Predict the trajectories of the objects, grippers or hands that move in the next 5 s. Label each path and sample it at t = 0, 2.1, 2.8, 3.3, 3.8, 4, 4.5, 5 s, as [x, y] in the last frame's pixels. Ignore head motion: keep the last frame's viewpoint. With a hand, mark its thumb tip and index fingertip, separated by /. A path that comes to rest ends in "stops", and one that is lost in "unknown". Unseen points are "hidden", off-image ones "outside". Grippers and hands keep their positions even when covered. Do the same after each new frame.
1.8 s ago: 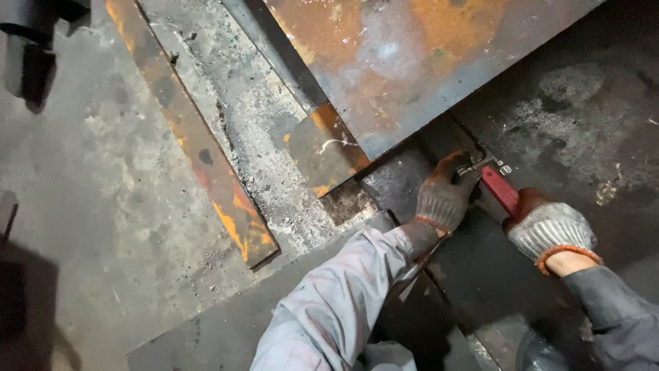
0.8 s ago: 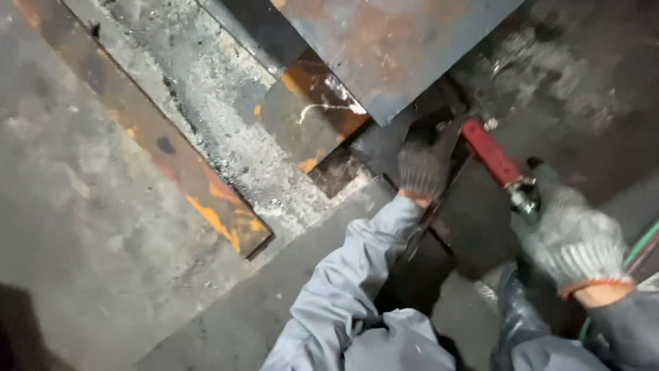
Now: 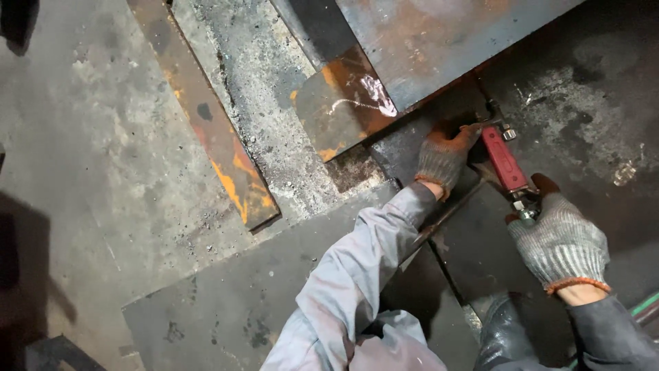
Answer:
red-handled gas cutting torch: [497, 147] [513, 147] [511, 151] [509, 154] [509, 159] [505, 160] [477, 166] [479, 163]
left hand: [475, 125]/[467, 128] [479, 141]/[484, 125] [517, 148]/[505, 156] [486, 147]/[489, 125] [487, 133]/[481, 144] [486, 136]/[481, 138] [451, 143]/[453, 138] [454, 138]/[448, 145]
right hand: [510, 219]/[539, 177] [515, 224]/[548, 189] unknown

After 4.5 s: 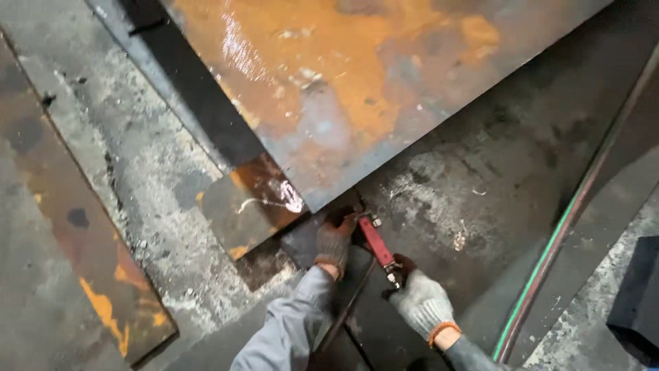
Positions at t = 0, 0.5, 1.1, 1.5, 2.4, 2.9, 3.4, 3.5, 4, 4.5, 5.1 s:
red-handled gas cutting torch: [371, 233] [372, 231] [384, 226] stops
left hand: [349, 216]/[350, 213] [351, 212]/[347, 218] [364, 206]/[360, 204] [363, 206]/[361, 203] [364, 208]/[362, 203] [364, 206]/[361, 202] [364, 207]/[361, 204] [366, 208]/[363, 207] [370, 212]/[366, 207] [367, 209]/[364, 206] [363, 209]/[360, 206]
right hand: [384, 296]/[398, 258] [390, 291]/[402, 258] [395, 290]/[409, 252] [393, 289]/[409, 252] [393, 291]/[409, 254] [393, 290]/[408, 253] [395, 289]/[411, 253] stops

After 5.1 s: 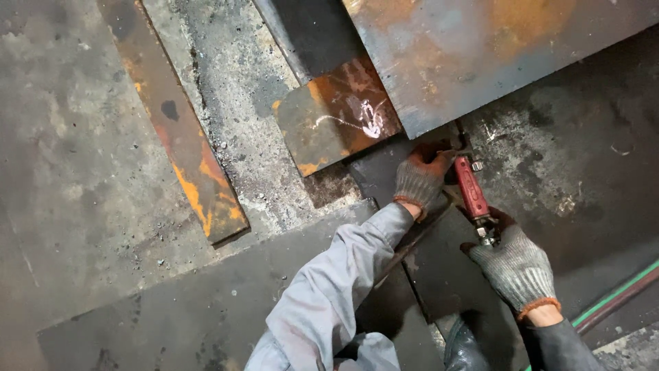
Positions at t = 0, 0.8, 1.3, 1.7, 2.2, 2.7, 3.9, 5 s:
red-handled gas cutting torch: [467, 177] [468, 177] [470, 179] [466, 188] [468, 190] [470, 192] [472, 184] [471, 184]
left hand: [447, 150]/[442, 147] [451, 151]/[440, 152] [453, 152]/[445, 149] [466, 165]/[474, 162] [472, 163]/[479, 164] [472, 166]/[480, 163] [457, 156]/[454, 150] [454, 156]/[450, 149]

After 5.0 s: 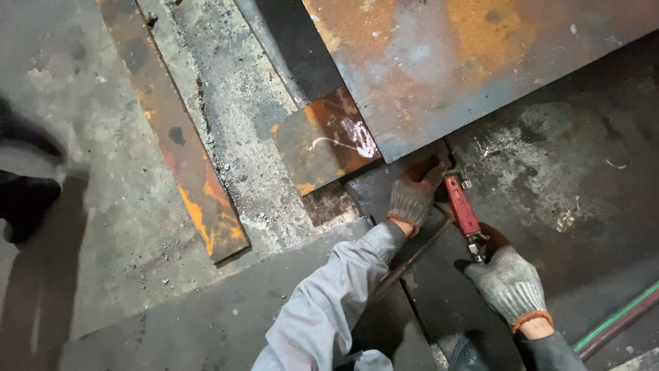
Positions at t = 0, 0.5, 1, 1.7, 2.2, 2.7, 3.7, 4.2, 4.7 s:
right hand: [457, 266]/[481, 228] [456, 265]/[482, 228] [457, 265]/[484, 227] [457, 264]/[483, 226] [458, 266]/[485, 228] [460, 265]/[497, 263] [458, 266]/[484, 227] stops

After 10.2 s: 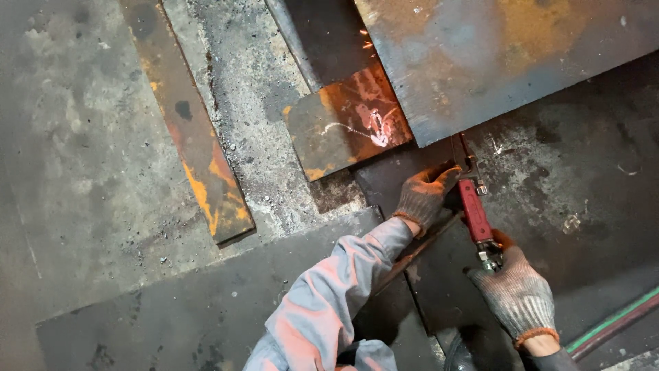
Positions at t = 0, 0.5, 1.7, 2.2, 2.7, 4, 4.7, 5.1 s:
left hand: [449, 178]/[450, 170] [451, 177]/[455, 167] [451, 180]/[457, 168] [449, 181]/[453, 170] [457, 178]/[458, 172] [440, 192]/[452, 170] [457, 188]/[463, 171] [456, 181]/[458, 174]

